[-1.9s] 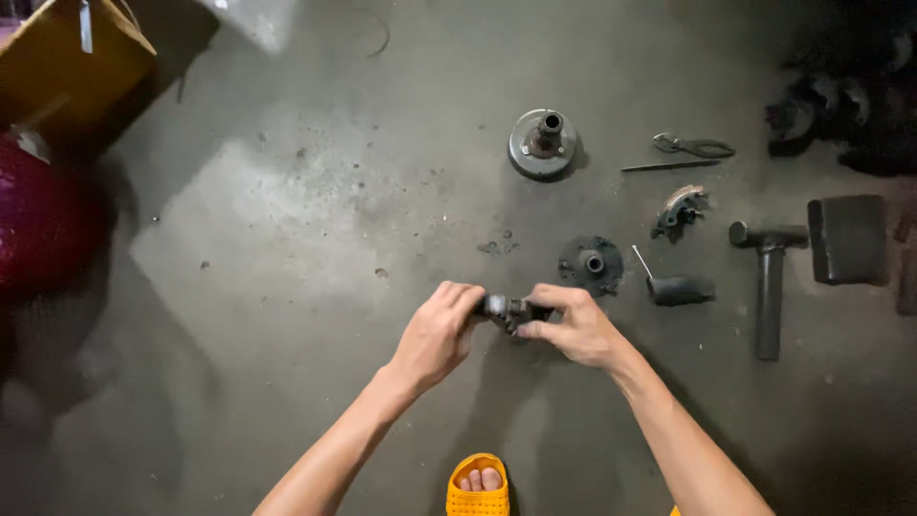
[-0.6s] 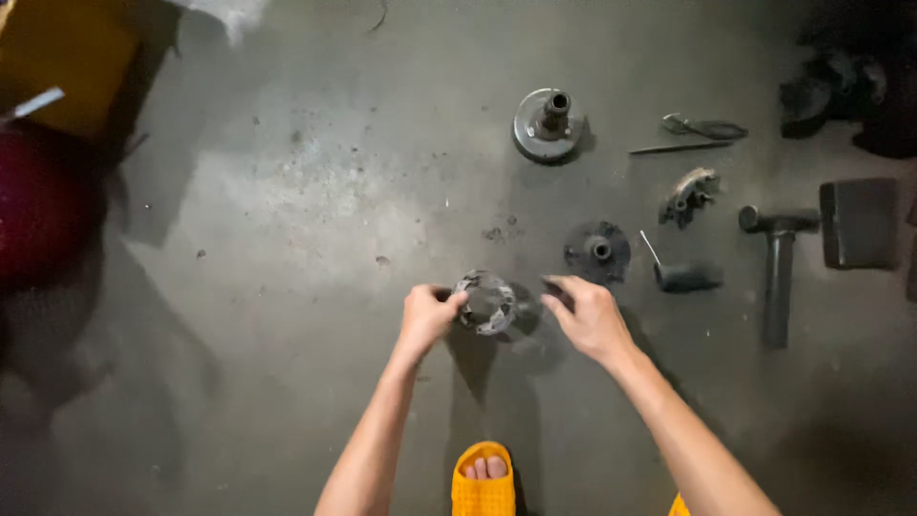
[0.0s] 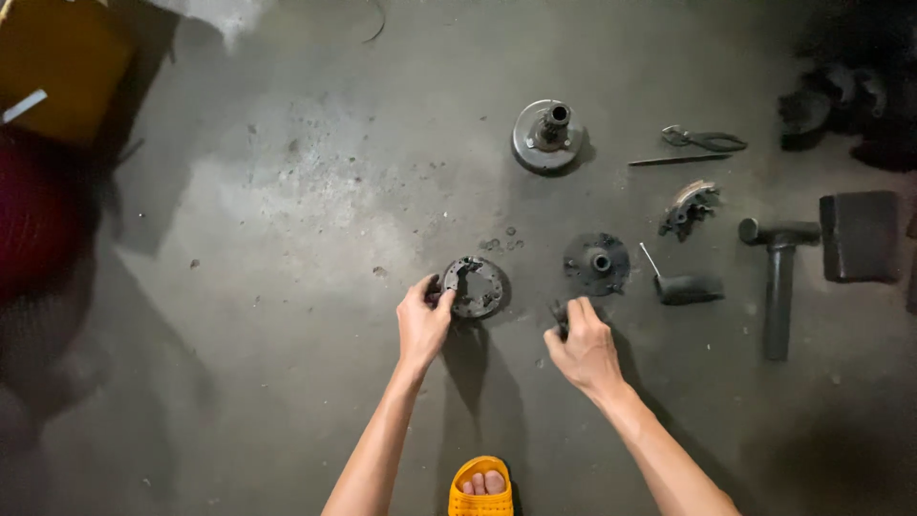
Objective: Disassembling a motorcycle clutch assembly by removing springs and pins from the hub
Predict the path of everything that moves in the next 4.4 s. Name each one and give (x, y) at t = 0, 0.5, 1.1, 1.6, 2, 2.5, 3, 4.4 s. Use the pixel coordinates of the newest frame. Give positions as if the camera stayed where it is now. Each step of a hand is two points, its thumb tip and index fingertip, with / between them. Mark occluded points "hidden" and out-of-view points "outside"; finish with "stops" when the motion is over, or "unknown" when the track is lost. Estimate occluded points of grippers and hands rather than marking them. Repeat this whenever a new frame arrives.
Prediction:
curved metal clutch shoe: (454, 281) (458, 287) (468, 295) (486, 292) (497, 293) (464, 302) (473, 309) (458, 306)
thin metal hook tool: (560, 318) (521, 312) (520, 307) (529, 311) (534, 308) (541, 298) (522, 277) (496, 314)
left hand: (450, 293)/(436, 279) (467, 293)/(452, 303) (482, 313)/(472, 326) (478, 301)/(472, 282) (491, 311)/(483, 296) (457, 294)/(456, 296) (465, 307)/(463, 310) (453, 299)/(447, 299)
right hand: (556, 332)/(564, 321) (528, 322)/(524, 319) (524, 317)/(524, 318) (518, 317)/(524, 317) (518, 309)/(527, 316) (545, 309)/(555, 307) (500, 301)/(512, 295) (502, 325)/(492, 314)

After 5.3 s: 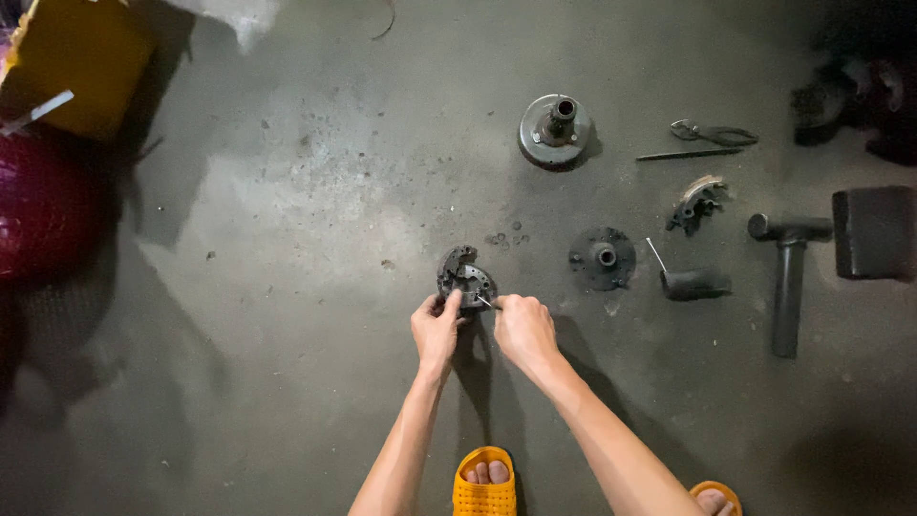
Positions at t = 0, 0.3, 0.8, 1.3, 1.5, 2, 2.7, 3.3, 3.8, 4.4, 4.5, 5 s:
curved metal clutch shoe: (463, 302) (472, 291) (461, 285) (490, 299) (484, 306) (488, 292) (485, 305) (468, 251) (497, 255) (417, 271) (421, 269) (404, 261)
curved metal clutch shoe: (457, 261) (455, 254) (463, 263) (474, 275) (480, 280) (480, 280) (480, 280) (480, 280) (480, 280) (480, 280) (480, 280) (482, 268)
curved metal clutch shoe: (481, 280) (483, 268) (482, 277) (481, 287) (481, 291) (499, 312) stops
thin metal hook tool: (493, 305) (499, 299) (514, 281) (530, 280) (528, 290) (517, 319) (527, 321) (559, 244) (573, 259) (620, 277) (616, 278) (552, 265)
left hand: (459, 293)/(454, 298) (455, 282)/(457, 289) (452, 284)/(459, 280) (456, 274)/(452, 265) (488, 320)/(482, 326) (482, 308)/(481, 308) (486, 307)/(485, 321) (479, 262)/(467, 239) (506, 272)/(491, 240) (428, 286)/(414, 270) (428, 277)/(421, 256) (464, 282)/(463, 267)
right hand: (504, 312)/(491, 312) (504, 311)/(499, 297) (479, 307)/(491, 258) (507, 294)/(510, 297) (507, 302)/(511, 308) (525, 329)/(516, 314) (522, 327)/(519, 315) (525, 250)/(517, 244) (529, 269)/(527, 265) (553, 268)/(554, 269) (555, 266)/(552, 268) (545, 268)/(544, 265)

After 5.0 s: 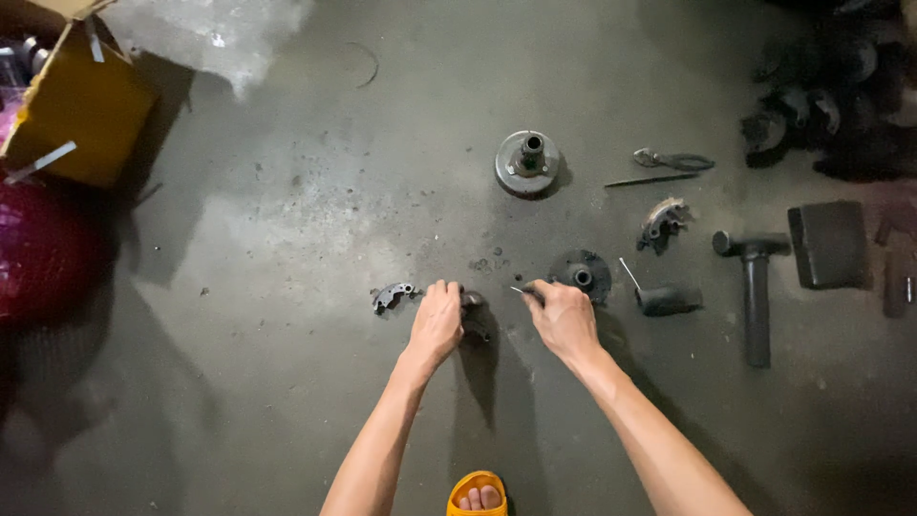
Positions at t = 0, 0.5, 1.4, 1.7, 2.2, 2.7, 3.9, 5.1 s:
curved metal clutch shoe: (470, 298) (478, 279) (488, 305) (491, 303) (500, 305) (490, 310) (451, 295) (439, 300)
thin metal hook tool: (536, 295) (524, 288) (533, 302) (551, 311) (553, 312) (580, 313) (512, 304) (478, 311)
left hand: (453, 313)/(453, 298) (474, 285)/(469, 269) (493, 316)/(491, 306) (495, 320)/(491, 302) (512, 331)/(503, 312) (501, 336)/(493, 318) (457, 304)/(466, 309) (458, 299)/(453, 300)
right hand: (529, 298)/(529, 295) (517, 289)/(511, 284) (501, 303)/(505, 300) (494, 302)/(516, 313) (496, 305)/(521, 314) (489, 312)/(525, 311) (496, 312)/(493, 305) (482, 327)/(470, 289)

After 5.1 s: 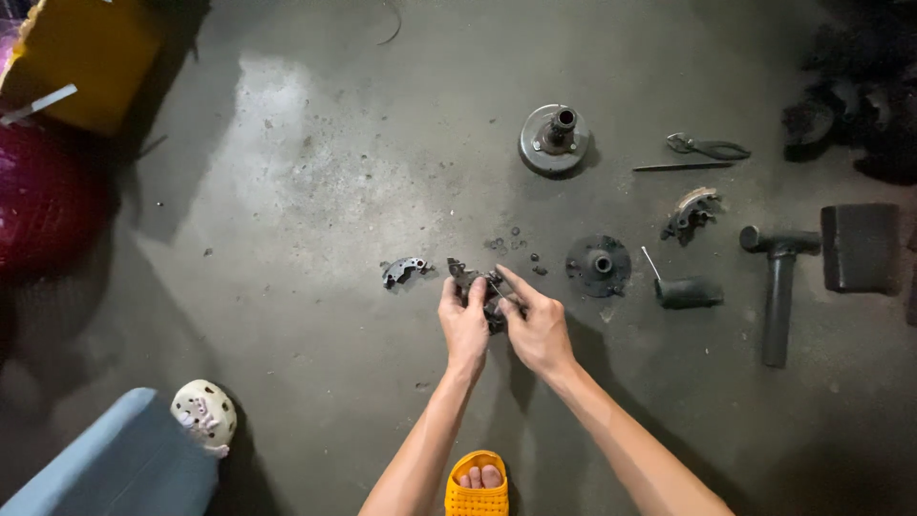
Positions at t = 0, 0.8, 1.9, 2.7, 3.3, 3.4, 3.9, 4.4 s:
curved metal clutch shoe: (464, 278) (465, 270) (467, 272) (468, 291) (463, 298) (462, 290) (487, 316) (404, 306)
thin metal hook tool: (502, 292) (501, 292) (513, 297) (621, 317) (543, 304) (543, 305) (586, 308) (634, 270)
left hand: (479, 278)/(474, 279) (473, 267)/(482, 279) (474, 279)/(471, 276) (485, 292)/(477, 279) (468, 306)/(471, 286) (471, 300)/(473, 282) (496, 349)/(492, 311) (462, 320)/(459, 296)
right hand: (505, 309)/(495, 269) (503, 303)/(487, 272) (506, 303)/(506, 290) (564, 279)/(545, 264) (512, 306)/(508, 300) (502, 307)/(501, 305) (475, 349)/(505, 341) (574, 259)/(573, 263)

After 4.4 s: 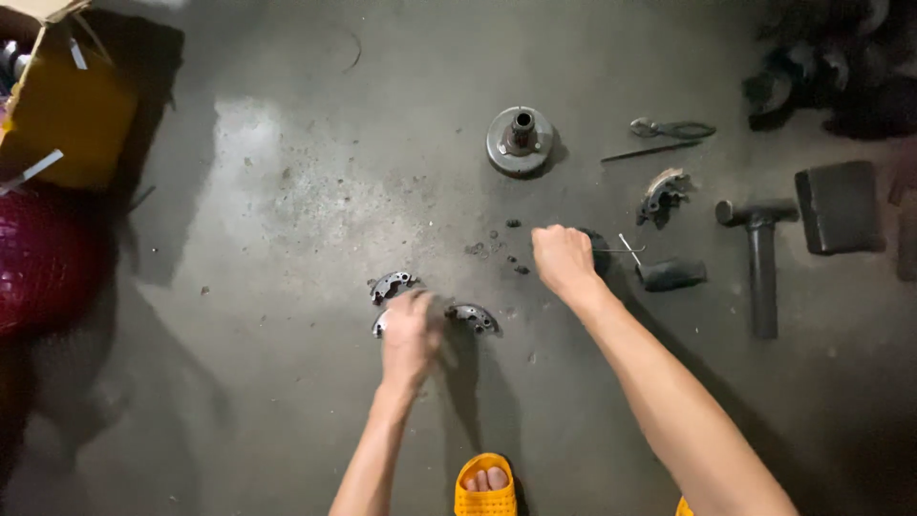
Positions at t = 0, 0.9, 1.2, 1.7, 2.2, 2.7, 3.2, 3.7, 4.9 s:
curved metal clutch shoe: (384, 324) (384, 324) (384, 324) (384, 324) (384, 324) (384, 324) (384, 324) (401, 309) hidden
curved metal clutch shoe: (473, 317) (435, 282) (442, 286) (461, 301) (440, 279) (444, 282) (434, 289) (389, 303) hidden
thin metal hook tool: (605, 251) (462, 283) (464, 287) (493, 298) (492, 291) (491, 283) (499, 289) (578, 303) hidden
left hand: (440, 321)/(435, 297) (444, 278)/(436, 262) (451, 284)/(443, 267) (481, 308)/(478, 298) (443, 280)/(436, 265) (452, 287)/(445, 276) (443, 291)/(432, 276) (405, 317)/(398, 293) unknown
right hand: (546, 247)/(546, 251) (487, 276)/(475, 270) (479, 284)/(470, 280) (471, 298)/(489, 298) (548, 256)/(548, 260) (480, 288)/(482, 284) (469, 294)/(489, 285) (541, 313)/(542, 305) (494, 321)/(498, 320)

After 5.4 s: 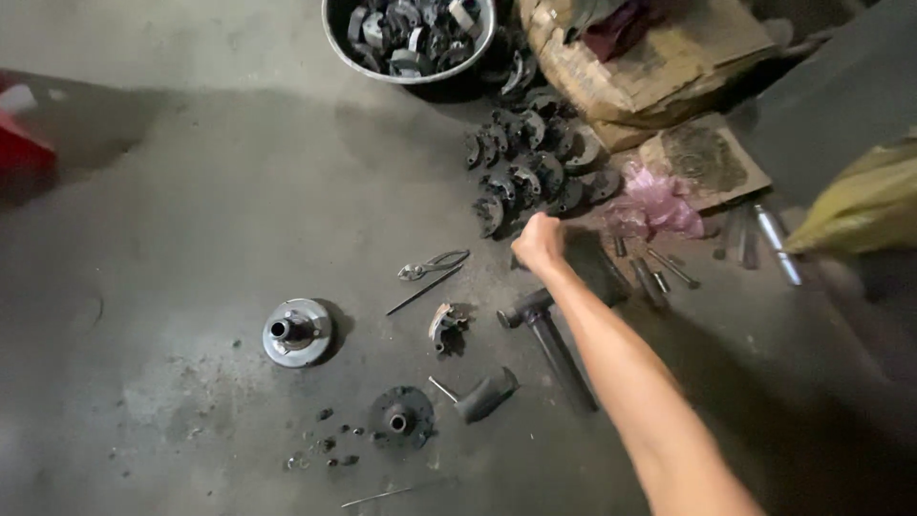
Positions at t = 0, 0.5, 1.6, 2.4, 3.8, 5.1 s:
dark round clutch hub plate: (401, 420) (401, 420) (345, 488) (312, 467) (310, 463) (313, 487)
right hand: (526, 246)/(530, 242) (524, 227)/(535, 233) (454, 467)/(451, 459) (332, 509)/(318, 503) (331, 501)/(321, 497) (310, 490)/(316, 477)

